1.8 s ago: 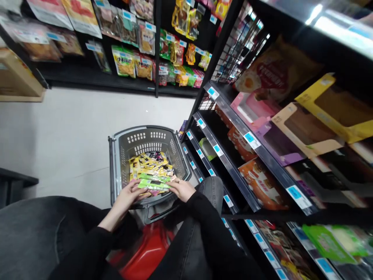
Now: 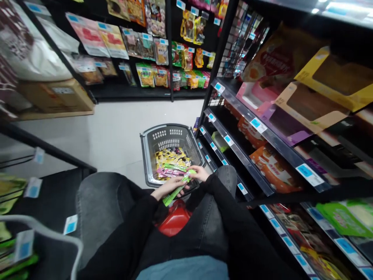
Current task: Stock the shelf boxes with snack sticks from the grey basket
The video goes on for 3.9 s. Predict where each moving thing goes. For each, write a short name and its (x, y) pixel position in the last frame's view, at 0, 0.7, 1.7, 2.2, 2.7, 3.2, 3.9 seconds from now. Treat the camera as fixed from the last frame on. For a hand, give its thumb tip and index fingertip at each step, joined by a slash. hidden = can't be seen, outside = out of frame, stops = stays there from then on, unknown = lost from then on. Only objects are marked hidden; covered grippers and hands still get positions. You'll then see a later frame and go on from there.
bunch of green snack sticks: (178, 188) (186, 175) (181, 186) (187, 186) (194, 172) (185, 167) hidden
left hand: (186, 183)/(189, 181) (186, 179)/(186, 175) (186, 176)/(186, 174) (190, 192)/(191, 188) (185, 180)/(185, 178) (169, 167)/(172, 168) (171, 190)/(168, 194)
right hand: (188, 177)/(186, 170) (188, 170)/(187, 169) (185, 168)/(184, 166) (191, 171)/(192, 170) (203, 161)/(206, 161) (198, 162)/(199, 162) (218, 155)/(221, 147)

